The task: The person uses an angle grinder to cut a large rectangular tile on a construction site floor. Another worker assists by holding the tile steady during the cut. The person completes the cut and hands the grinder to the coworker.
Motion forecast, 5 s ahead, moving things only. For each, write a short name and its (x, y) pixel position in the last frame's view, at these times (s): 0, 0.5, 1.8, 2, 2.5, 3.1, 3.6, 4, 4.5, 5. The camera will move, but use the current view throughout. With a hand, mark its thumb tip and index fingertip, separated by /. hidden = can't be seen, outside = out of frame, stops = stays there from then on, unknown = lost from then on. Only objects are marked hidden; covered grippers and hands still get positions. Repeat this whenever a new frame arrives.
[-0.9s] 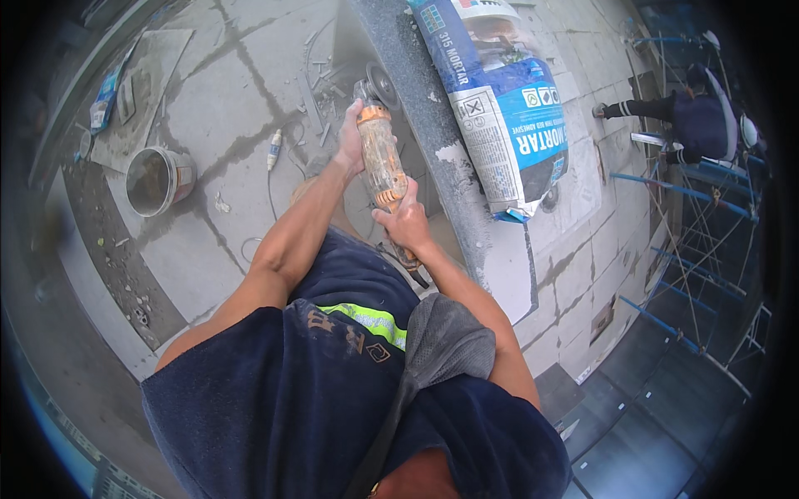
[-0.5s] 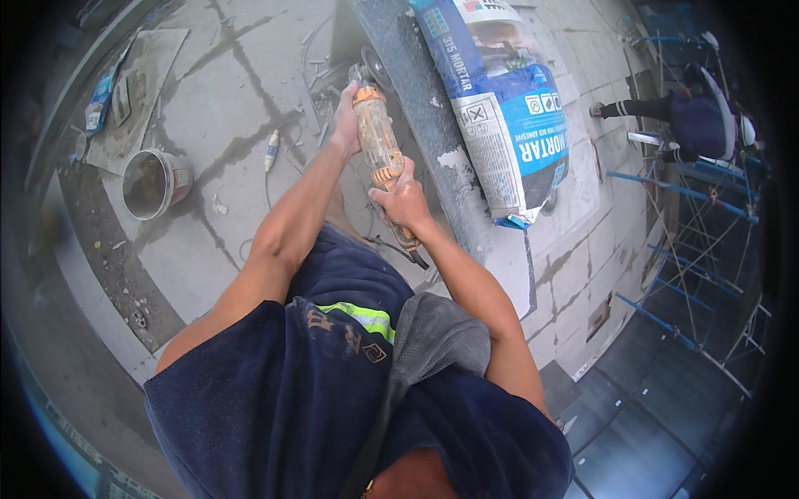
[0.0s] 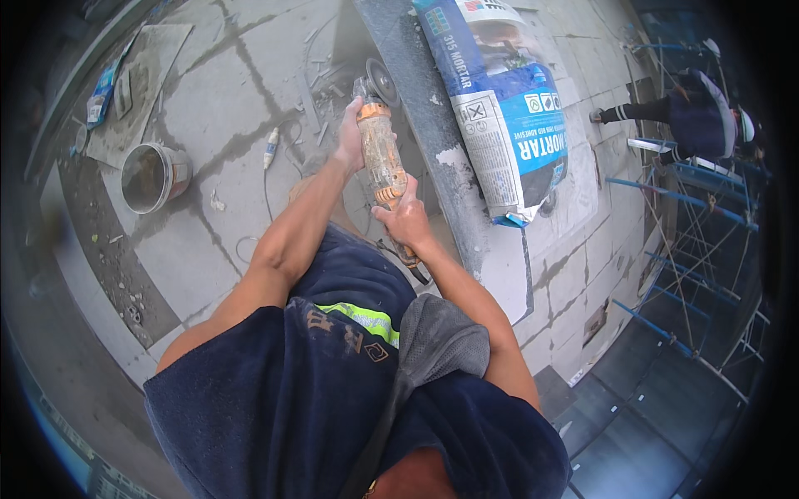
orange angle grinder: (382, 152) (385, 161) (381, 143) (382, 148) (382, 154) (326, 170) (311, 179) (303, 138) (298, 112) (257, 58)
left hand: (354, 97)/(387, 113) (358, 108)/(392, 123) (353, 85)/(384, 101) (353, 91)/(385, 108) (356, 98)/(389, 114) (275, 137)/(323, 134) (254, 143)/(301, 139) (245, 85)/(290, 85) (246, 54)/(293, 54) (263, 36)/(287, 42)
right hand: (374, 208)/(402, 176) (379, 219)/(409, 182) (378, 196)/(406, 167) (380, 206)/(406, 175) (385, 214)/(408, 182) (349, 246)/(363, 190) (326, 242)/(345, 189) (304, 190)/(330, 140) (306, 164)/(331, 116) (282, 111)/(307, 58)

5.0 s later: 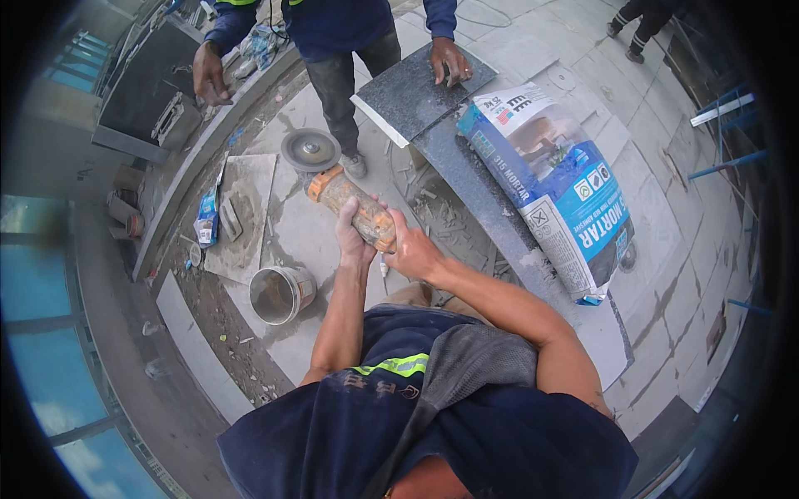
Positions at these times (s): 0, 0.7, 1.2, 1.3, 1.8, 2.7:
orange angle grinder: (351, 203) (421, 185) (444, 139) (444, 123) (404, 93) (394, 94)
left hand: (351, 200)/(371, 197) (414, 184)/(453, 179) (325, 273)/(329, 272) (317, 337)/(319, 342) (332, 373)/(333, 381) (338, 395)/(341, 399)
right hand: (386, 257)/(392, 208) (429, 168)/(411, 163) (461, 119)/(452, 109) (458, 107)/(457, 90) (408, 72)/(422, 59) (482, 327)/(495, 315)

